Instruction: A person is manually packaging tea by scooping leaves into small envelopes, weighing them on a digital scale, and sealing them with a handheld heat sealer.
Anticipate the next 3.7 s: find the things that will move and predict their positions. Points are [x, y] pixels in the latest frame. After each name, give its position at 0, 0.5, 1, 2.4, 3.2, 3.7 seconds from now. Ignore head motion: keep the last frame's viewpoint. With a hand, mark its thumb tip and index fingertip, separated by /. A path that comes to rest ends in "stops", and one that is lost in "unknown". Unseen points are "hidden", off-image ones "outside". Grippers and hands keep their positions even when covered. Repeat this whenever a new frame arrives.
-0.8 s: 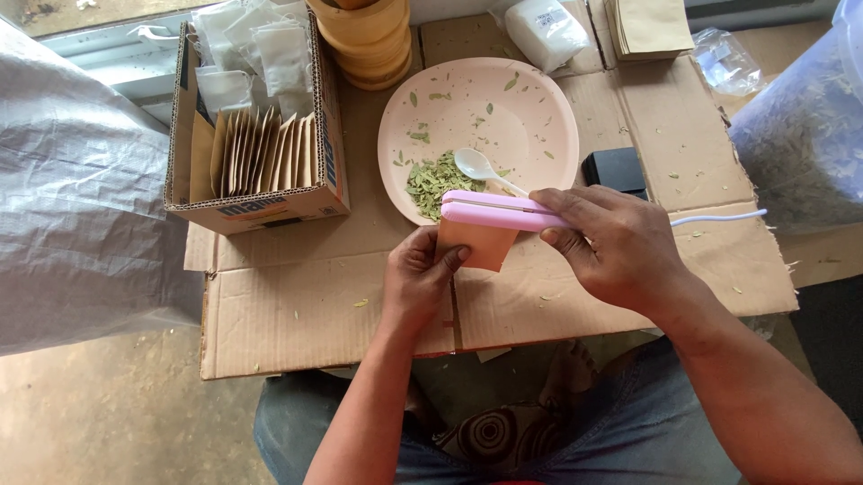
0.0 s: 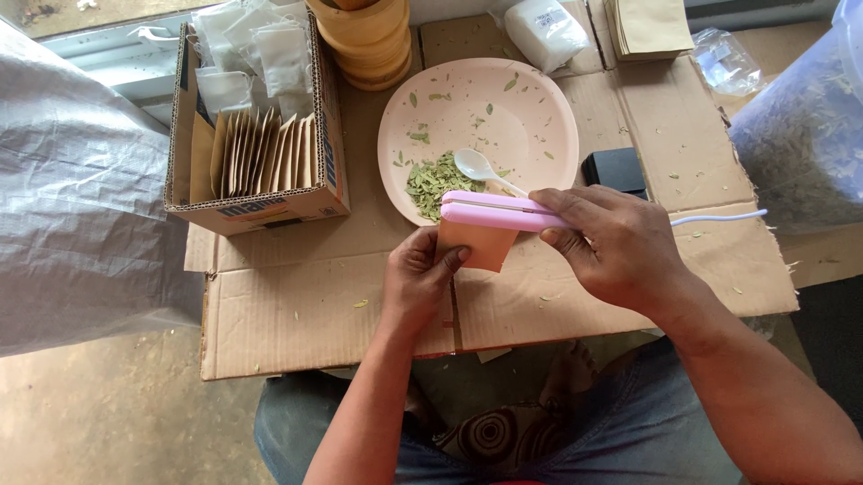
brown paper envelope: [477, 240] [477, 240] [477, 239] [475, 241] [468, 227] [460, 215]
pink handheld heat sealer: [539, 214] [540, 214] [538, 214] [536, 212] [667, 134] [687, 143]
left hand: [467, 250]/[459, 240] [468, 250]/[460, 238] [469, 249]/[459, 240] [467, 250]/[459, 239] [461, 247]/[454, 233] [455, 236]/[448, 221]
right hand: [541, 223]/[532, 196] [542, 222]/[532, 194] [539, 223]/[531, 196] [537, 229]/[529, 195] [663, 147]/[681, 126] [496, 222]/[497, 192]

